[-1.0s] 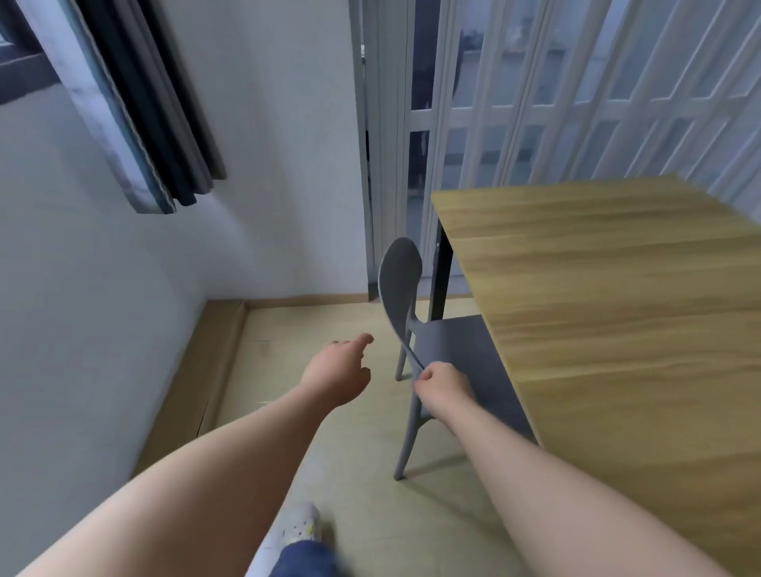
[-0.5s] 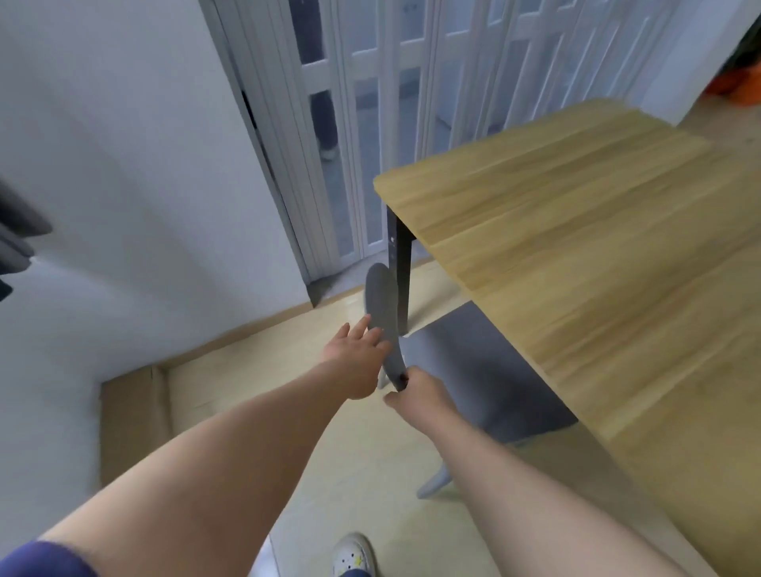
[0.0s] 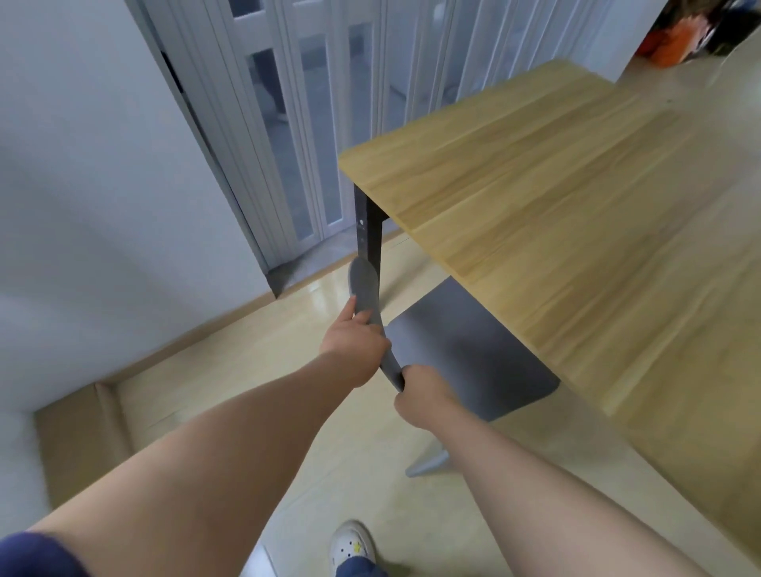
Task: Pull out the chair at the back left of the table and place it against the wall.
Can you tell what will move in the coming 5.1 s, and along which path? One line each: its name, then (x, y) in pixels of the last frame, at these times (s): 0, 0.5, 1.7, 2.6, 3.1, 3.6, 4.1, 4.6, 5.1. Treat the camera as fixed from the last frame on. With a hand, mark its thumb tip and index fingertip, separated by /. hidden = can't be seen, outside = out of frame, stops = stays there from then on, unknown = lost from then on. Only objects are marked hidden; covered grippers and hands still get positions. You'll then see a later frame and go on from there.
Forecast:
gray plastic chair: (438, 347) (482, 435) outside hidden hidden hidden hidden hidden hidden
left hand: (363, 348)/(378, 342) (398, 465)/(406, 462) outside unknown
right hand: (413, 396)/(411, 396) (475, 508)/(462, 511) outside unknown

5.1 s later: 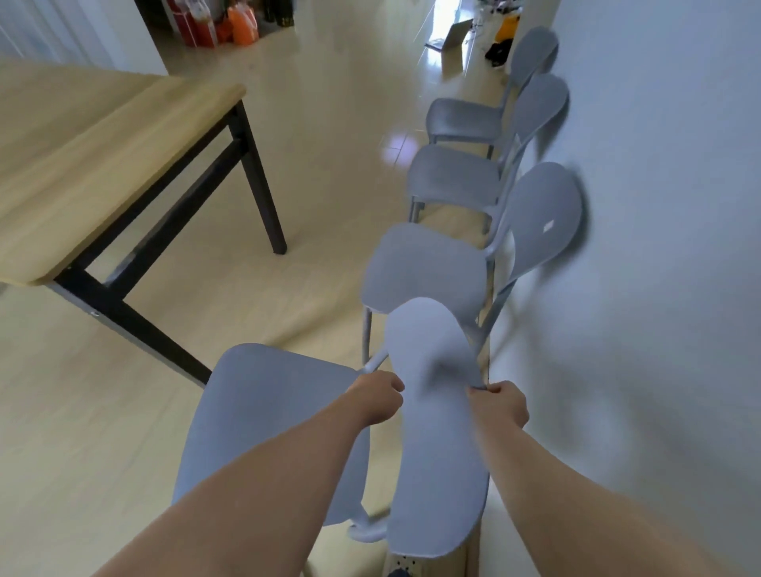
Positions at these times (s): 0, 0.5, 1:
gray plastic chair: (327, 434) (403, 431) (431, 431)
left hand: (390, 392)/(402, 383) (438, 391)/(452, 410) (461, 393)/(469, 390)
right hand: (479, 392)/(479, 393) (539, 389)/(538, 389) (564, 412)/(560, 412)

